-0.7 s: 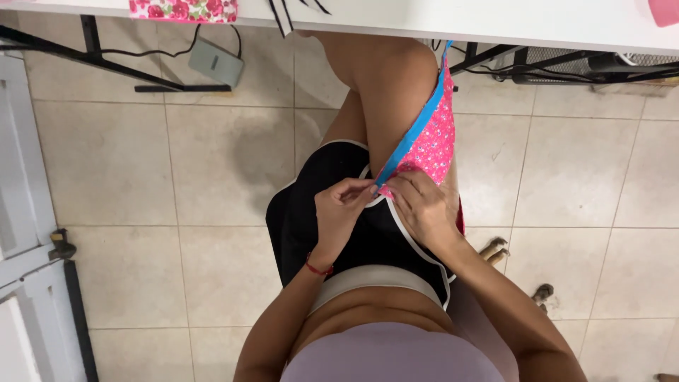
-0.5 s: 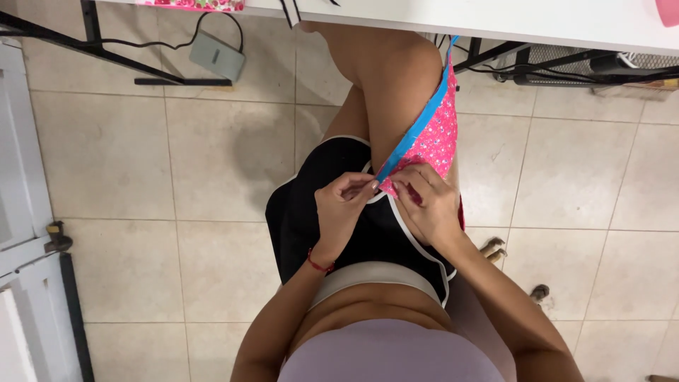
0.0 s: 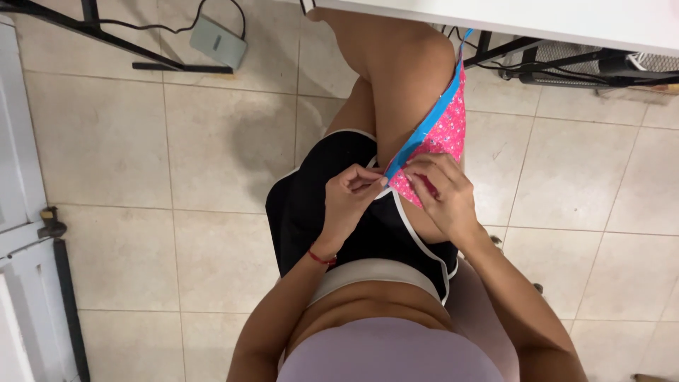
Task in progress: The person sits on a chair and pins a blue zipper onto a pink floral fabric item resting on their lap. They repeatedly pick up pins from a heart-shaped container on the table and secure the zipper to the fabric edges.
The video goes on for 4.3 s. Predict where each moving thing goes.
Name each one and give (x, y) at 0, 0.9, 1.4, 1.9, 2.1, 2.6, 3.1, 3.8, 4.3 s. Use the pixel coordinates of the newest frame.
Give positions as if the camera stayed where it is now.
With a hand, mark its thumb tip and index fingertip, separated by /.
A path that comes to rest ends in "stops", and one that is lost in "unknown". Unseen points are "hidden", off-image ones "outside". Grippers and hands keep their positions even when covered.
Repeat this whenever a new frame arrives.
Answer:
right hand: (409, 173)/(405, 172) (412, 170)/(409, 169) (414, 168)/(411, 168) (411, 168)/(408, 168) (411, 169)/(409, 168) (399, 178)/(394, 178) (406, 184)/(401, 184) stops

